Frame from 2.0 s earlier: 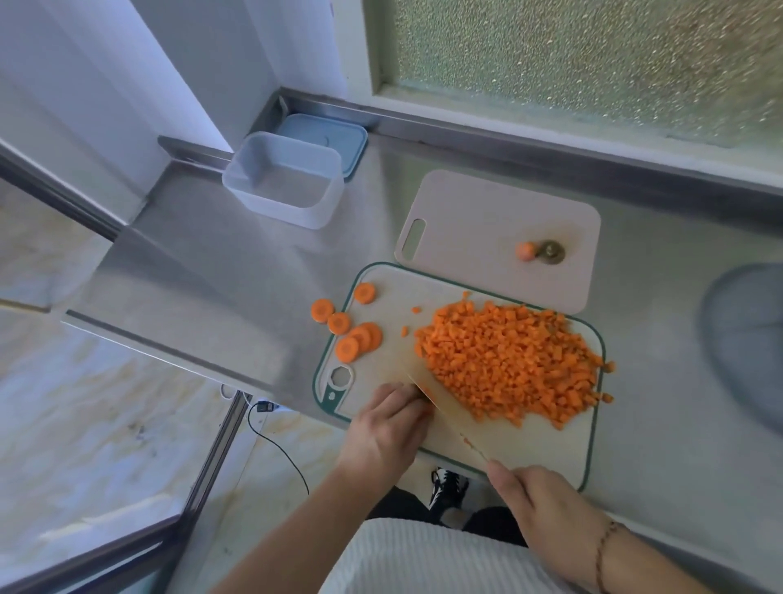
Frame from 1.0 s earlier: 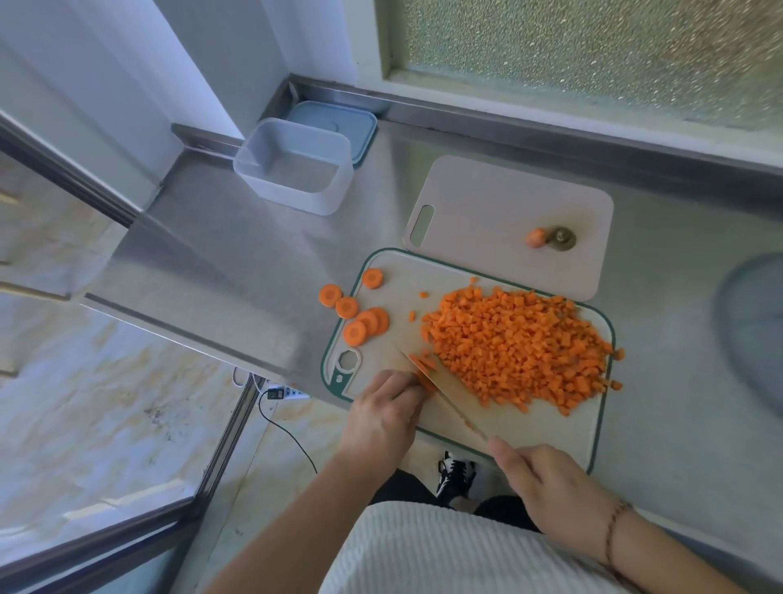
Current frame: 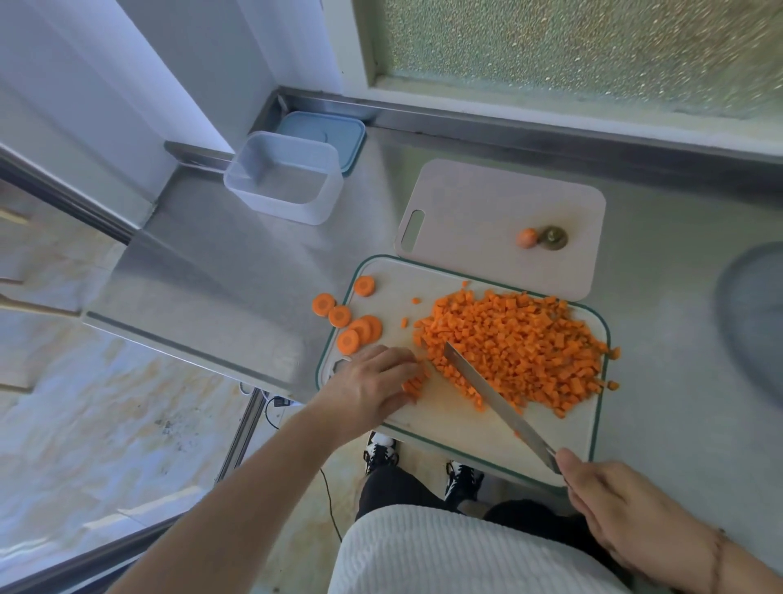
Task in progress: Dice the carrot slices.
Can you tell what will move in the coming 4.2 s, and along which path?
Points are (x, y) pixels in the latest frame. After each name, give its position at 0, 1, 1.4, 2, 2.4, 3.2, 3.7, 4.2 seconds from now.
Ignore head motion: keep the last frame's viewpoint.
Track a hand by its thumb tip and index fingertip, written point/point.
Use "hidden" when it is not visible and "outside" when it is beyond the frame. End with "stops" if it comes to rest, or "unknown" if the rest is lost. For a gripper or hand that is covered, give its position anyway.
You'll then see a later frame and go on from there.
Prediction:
kitchen knife with black handle: (499, 404) (459, 410) (444, 387) (451, 418) (444, 405) (468, 411) (465, 405) (439, 377)
carrot slice: (412, 382) (429, 396) (433, 397) (430, 395) (431, 390) (443, 395) (446, 395) (450, 398)
left hand: (416, 390)/(416, 366) (435, 405)/(426, 394) (432, 400)/(433, 395) (430, 401)/(433, 397) (428, 398)/(428, 396) (445, 394)/(444, 390) stops
right hand: (550, 444)/(597, 513) (508, 450)/(547, 502) (482, 427)/(522, 473) (487, 443)/(524, 499) (484, 441)/(530, 494) (524, 470)/(537, 479) (523, 468)/(542, 481) (498, 442)/(512, 450)

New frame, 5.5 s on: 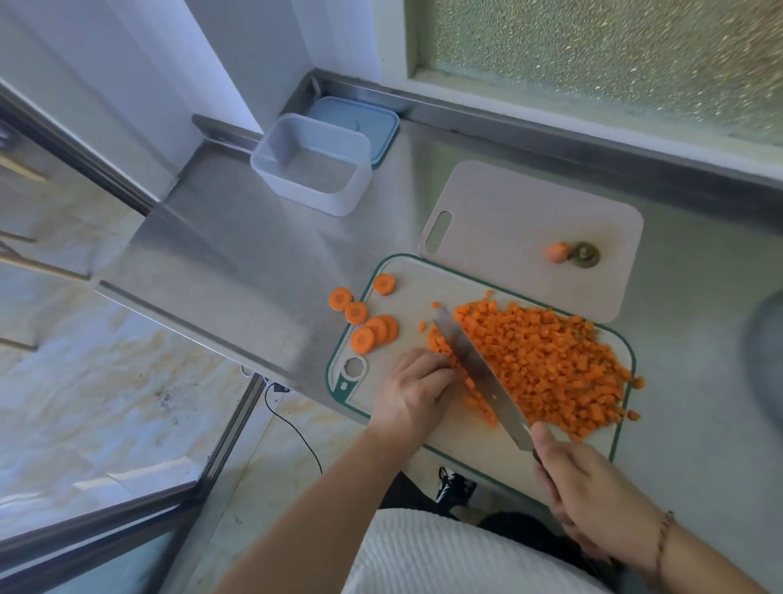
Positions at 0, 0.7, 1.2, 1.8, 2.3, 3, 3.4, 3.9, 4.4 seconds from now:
kitchen knife with black handle: (485, 380) (490, 386) (467, 382) (459, 392) (470, 418) (448, 398) (449, 414) (443, 414) (473, 405)
carrot slice: (376, 331) (392, 326) (409, 387) (429, 378) (437, 397) (434, 392) (426, 385) (423, 383) (426, 377)
carrot slice: (388, 327) (402, 323) (398, 359) (400, 301) stops
left hand: (456, 371)/(454, 375) (400, 323)/(404, 318) (401, 375)/(405, 375) (431, 398)/(431, 389) (433, 405)/(435, 394) (433, 405)/(435, 402) (428, 404)/(431, 403) (424, 405)/(425, 404) (425, 399)/(421, 389)
right hand: (529, 426)/(554, 492) (538, 439)/(559, 510) (509, 417)/(537, 482) (504, 442)/(536, 494) (514, 463)/(552, 517) (486, 440)/(525, 494) (494, 463)/(536, 515) (491, 461)/(530, 518) (520, 448)/(572, 517)

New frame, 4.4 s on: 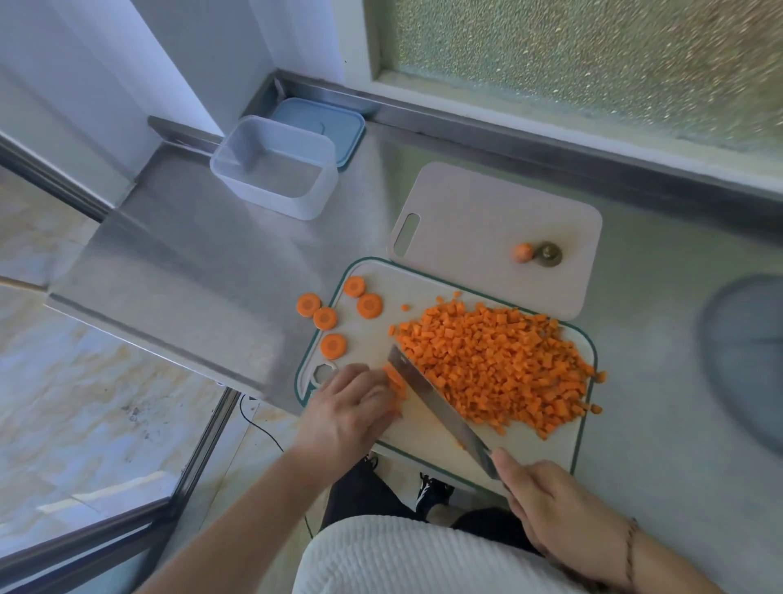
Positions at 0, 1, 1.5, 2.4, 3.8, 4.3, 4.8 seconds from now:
kitchen knife with black handle: (440, 408) (425, 414) (422, 410) (452, 460) (394, 387) (401, 427) (410, 415)
carrot slice: (395, 381) (400, 391) (393, 395) (390, 397) (391, 384) (390, 391) (383, 385)
left hand: (396, 403)/(392, 393) (397, 395)/(399, 391) (375, 393)/(380, 384) (374, 388)/(380, 387) (385, 402)/(392, 399) (378, 404)/(382, 403) (350, 402)/(365, 398)
right hand: (486, 448)/(537, 513) (465, 451)/(497, 504) (466, 453)/(512, 502) (538, 536)/(544, 510) (422, 434)/(460, 480) (436, 455)/(465, 514) (456, 455)/(499, 512)

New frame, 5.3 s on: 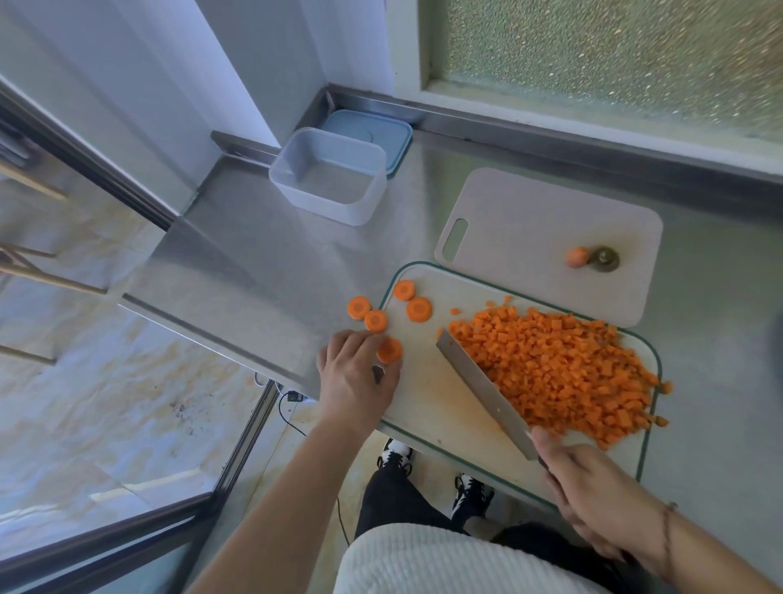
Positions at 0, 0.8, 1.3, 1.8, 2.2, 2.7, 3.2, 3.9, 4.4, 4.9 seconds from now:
kitchen knife with black handle: (486, 393) (457, 399) (462, 422) (456, 426) (460, 433) (464, 429) (513, 444) (520, 477) (546, 467) (484, 403)
carrot slice: (388, 350) (447, 400) (442, 405) (432, 395) (429, 391) (430, 392) (441, 393) (458, 410) (441, 391) (446, 394)
left hand: (394, 357)/(384, 343) (444, 411)/(449, 406) (440, 413)/(443, 412) (436, 420)/(441, 419) (428, 415)/(434, 413) (428, 412)/(427, 411) (422, 400)/(433, 396) (467, 419)/(460, 419) (446, 399)/(444, 374) (453, 405)/(439, 382)
right hand: (530, 427)/(563, 494) (503, 446)/(544, 503) (509, 465)/(553, 523) (502, 473)/(548, 528) (513, 480)/(563, 535) (521, 481)/(577, 532) (603, 517)/(623, 530) (649, 570)/(616, 509) (662, 543)/(630, 530) (529, 448)/(557, 505)

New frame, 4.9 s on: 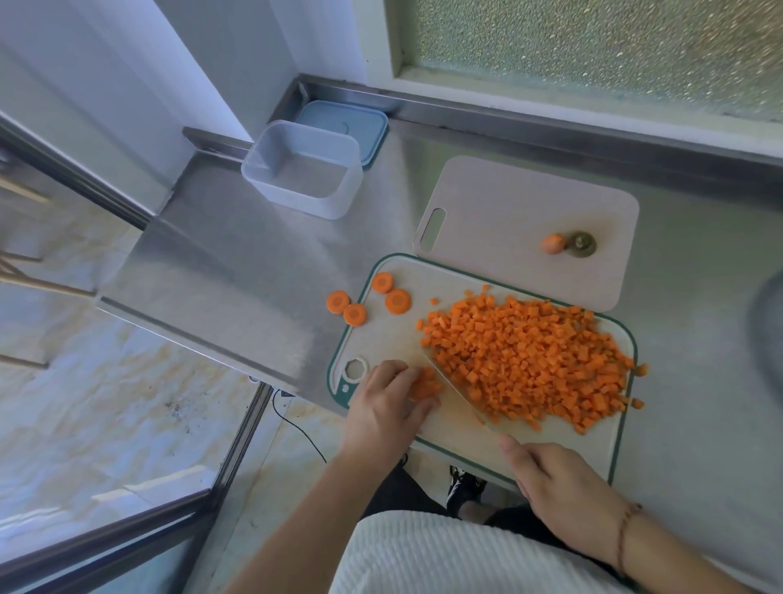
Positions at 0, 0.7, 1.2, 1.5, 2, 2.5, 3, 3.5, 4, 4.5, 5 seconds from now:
kitchen knife with black handle: (459, 393) (453, 403) (441, 398) (426, 381) (419, 380) (413, 382) (427, 398) (506, 358) (510, 359) (526, 355) (547, 402)
carrot slice: (425, 385) (426, 383) (428, 394) (418, 378) (415, 375) (411, 374) (415, 376) hidden hidden hidden hidden
carrot slice: (398, 301) (398, 301) (398, 301) (398, 301) (398, 301) (398, 301) (398, 301) (403, 302) (403, 364) stops
left hand: (432, 395)/(419, 373) (426, 393)/(427, 386) (423, 394)/(424, 389) (415, 396)/(423, 390) (414, 393)/(419, 395) (408, 392)/(415, 396) (342, 336)/(350, 322) (389, 309)/(403, 297) (397, 349)/(406, 346) (492, 375)/(480, 305) (525, 379)/(501, 376)
right hand: (501, 436)/(531, 490) (495, 447)/(526, 498) (484, 447)/(521, 502) (470, 427)/(509, 477) (457, 427)/(499, 475) (452, 429)/(492, 476) (469, 431)/(507, 493) (549, 404)/(561, 477) (557, 404)/(574, 484) (553, 414)/(562, 496) (594, 463)/(589, 450)

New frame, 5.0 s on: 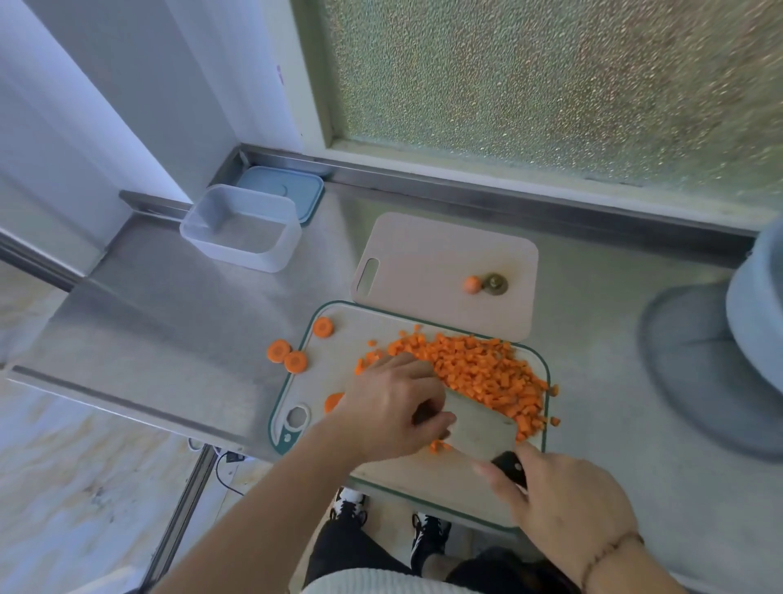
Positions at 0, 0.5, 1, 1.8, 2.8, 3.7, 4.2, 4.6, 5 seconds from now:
kitchen knife with black handle: (467, 425) (450, 415) (370, 427) (373, 436) (364, 441) (367, 426) (415, 424) (416, 427) (382, 427)
carrot slice: (334, 403) (334, 403) (309, 411) (349, 419) (337, 426) (337, 415) (352, 417) stops
left hand: (451, 407)/(431, 407) (347, 324)/(354, 321) (322, 416)/(318, 404) (356, 423)/(356, 421) (340, 429)/(345, 436) (335, 430)/(336, 432) (346, 428)/(364, 408) (350, 423)/(363, 413) (355, 424)/(353, 417)
right hand: (502, 472)/(511, 466) (508, 461)/(527, 486) (405, 458)/(430, 523) (413, 472)/(448, 521) (408, 479)/(447, 520) (413, 463)/(455, 517) (458, 468)/(495, 525) (460, 469)/(485, 531) (422, 468)/(453, 517)

